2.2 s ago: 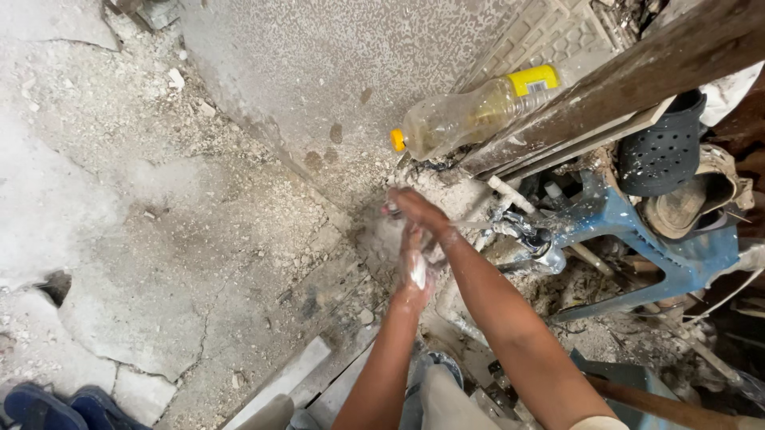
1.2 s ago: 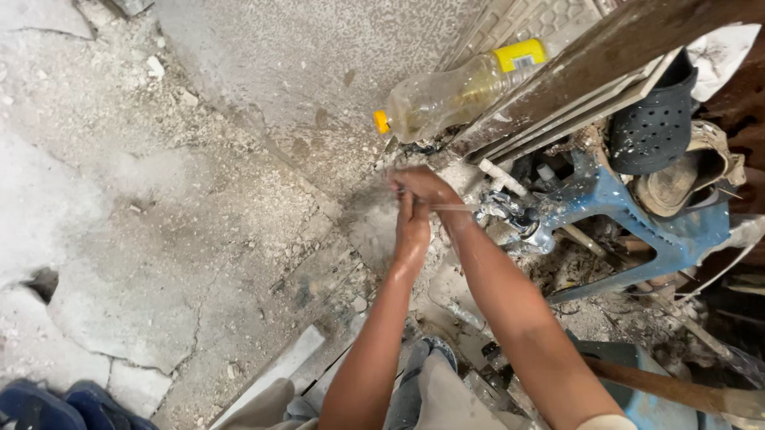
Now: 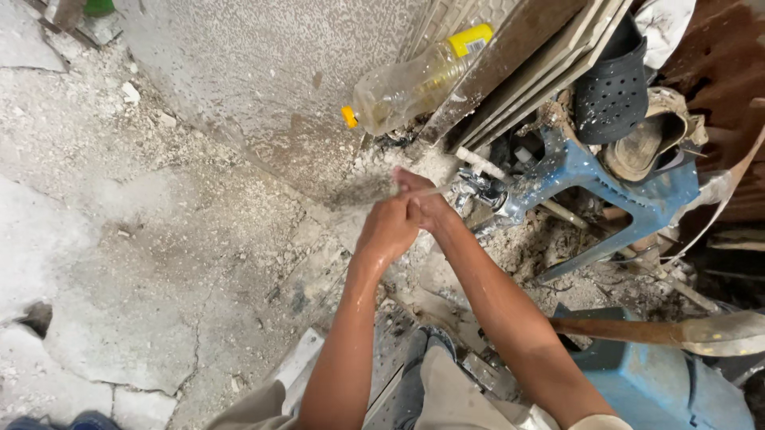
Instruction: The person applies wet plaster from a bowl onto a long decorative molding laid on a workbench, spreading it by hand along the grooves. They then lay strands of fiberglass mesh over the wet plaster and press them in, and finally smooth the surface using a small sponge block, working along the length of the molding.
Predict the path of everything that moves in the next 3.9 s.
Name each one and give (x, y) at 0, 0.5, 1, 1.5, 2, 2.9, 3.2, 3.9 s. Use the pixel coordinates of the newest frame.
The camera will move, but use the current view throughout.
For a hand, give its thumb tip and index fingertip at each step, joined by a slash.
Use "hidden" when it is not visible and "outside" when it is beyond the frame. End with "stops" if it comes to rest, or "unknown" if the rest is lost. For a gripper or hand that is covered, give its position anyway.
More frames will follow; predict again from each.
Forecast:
left hand: (419, 204)/(416, 196) (512, 238)/(500, 223) (209, 368)/(194, 319) unknown
right hand: (396, 168)/(392, 173) (413, 215)/(403, 205) (247, 311)/(221, 339) unknown

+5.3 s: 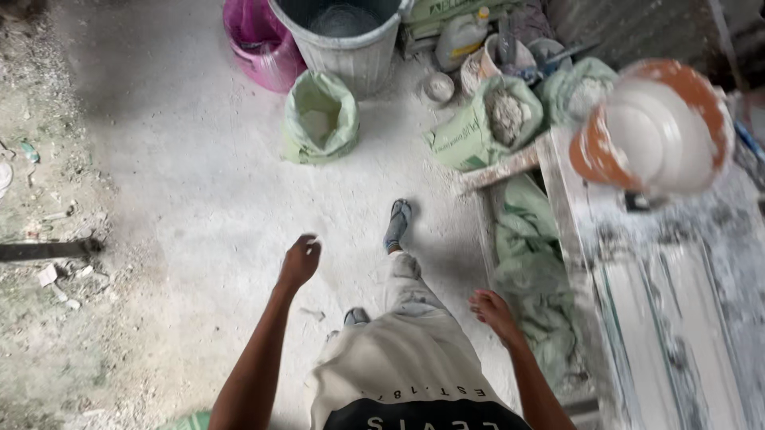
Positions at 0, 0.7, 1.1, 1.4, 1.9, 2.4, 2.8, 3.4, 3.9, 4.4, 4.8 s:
bundle of white fiberglass strands: (342, 21) (342, 21) (342, 21) (342, 21) (340, 35) outside outside outside outside outside outside
left hand: (322, 236)/(317, 228) (374, 103)/(373, 104) (339, 17)/(331, 27) (345, 44)/(320, 52) (338, 61)/(337, 62) (339, 11)/outside outside outside outside outside outside
right hand: (469, 288)/(466, 282) (404, 62)/(399, 62) (383, 26)/(376, 18) (396, 57)/(390, 55) (402, 85)/(398, 83) (377, 27)/(370, 23) outside outside outside outside outside

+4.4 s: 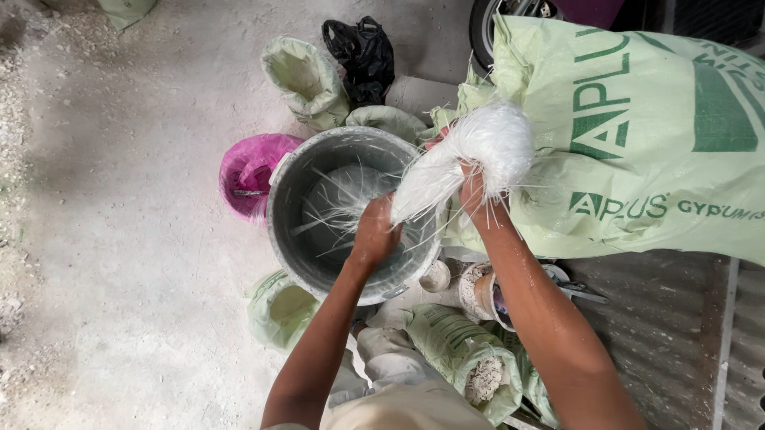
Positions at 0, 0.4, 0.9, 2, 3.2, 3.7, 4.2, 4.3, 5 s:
bundle of white fiberglass strands: (469, 149) (477, 154) (549, 118) outside outside outside outside outside outside
left hand: (401, 219)/(395, 195) (386, 213)/(393, 205) (376, 223)/(351, 197) outside outside outside outside outside outside
right hand: (437, 156)/(447, 130) (460, 150)/(471, 124) (521, 124)/(530, 96) outside outside outside outside outside outside

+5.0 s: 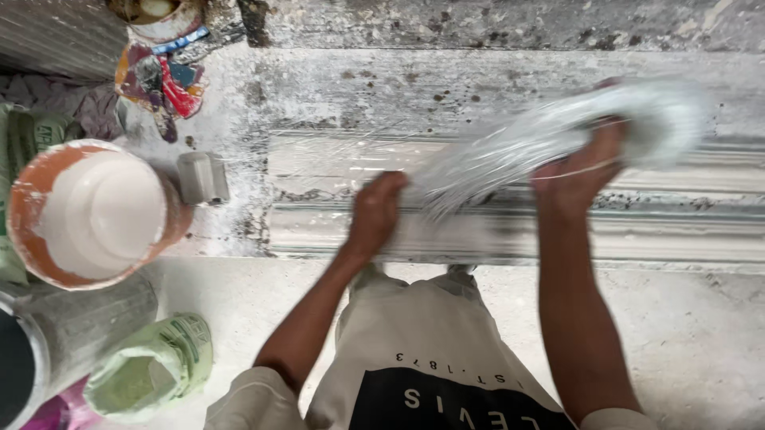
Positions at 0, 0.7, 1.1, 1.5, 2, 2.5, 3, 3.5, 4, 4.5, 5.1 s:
bundle of white fiberglass strands: (586, 125) (723, 86) (628, 138) outside outside outside outside (764, 136) outside outside outside
left hand: (396, 186)/(404, 180) (435, 174)/(437, 174) (499, 186)/(501, 172) (418, 161)/(398, 150) (449, 173)/(437, 165) (510, 182)/(513, 178) (621, 200)/(627, 194) (630, 188)/(612, 176) (590, 176)/(573, 161) (589, 180)/(578, 172) (620, 183)/(614, 177)
right hand: (613, 114)/(616, 97) outside (669, 130)/(675, 112) outside outside outside outside outside outside outside outside

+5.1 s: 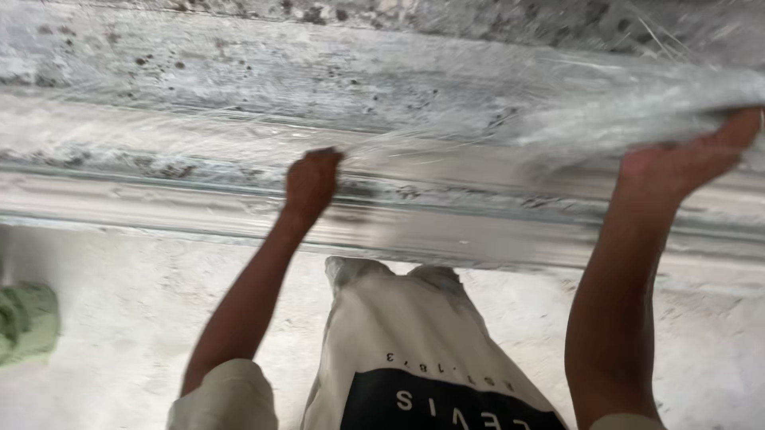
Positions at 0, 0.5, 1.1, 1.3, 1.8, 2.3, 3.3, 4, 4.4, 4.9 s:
bundle of white fiberglass strands: (675, 105) (664, 127) (699, 155) outside outside outside outside outside outside outside
left hand: (335, 161)/(333, 155) (428, 177)/(430, 177) (478, 192)/(477, 191) (457, 165)/(450, 152) (456, 179)/(458, 178) (533, 194)/(532, 194) (603, 186)/(593, 186) outside (655, 194)/(644, 188) (569, 187)/(564, 180)
right hand: (759, 132)/(742, 108) (742, 140)/(732, 99) (757, 163)/(736, 134) outside outside outside outside outside outside outside

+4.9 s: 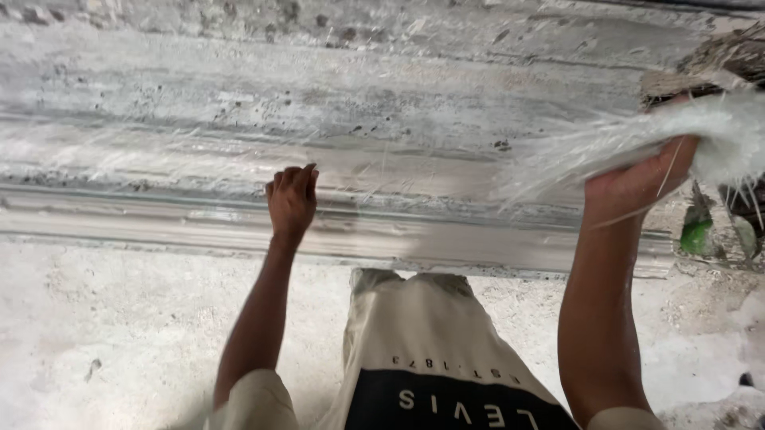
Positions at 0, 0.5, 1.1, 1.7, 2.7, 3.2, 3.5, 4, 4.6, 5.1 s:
bundle of white fiberglass strands: (651, 135) (585, 125) (563, 102) (543, 140) outside outside (740, 172) outside outside outside
left hand: (314, 174)/(312, 167) (263, 176)/(260, 170) (321, 168)/(329, 165) (437, 185)/(442, 178) (443, 178)/(431, 166) (492, 186)/(488, 180) (605, 221)/(606, 208) (612, 217)/(603, 201) (656, 217)/(644, 197) (619, 192)/(603, 175)
right hand: (698, 119)/(671, 114) (613, 112)/(587, 94) (592, 98)/(606, 66) (513, 153)/(568, 127) outside outside (705, 192)/outside outside outside outside

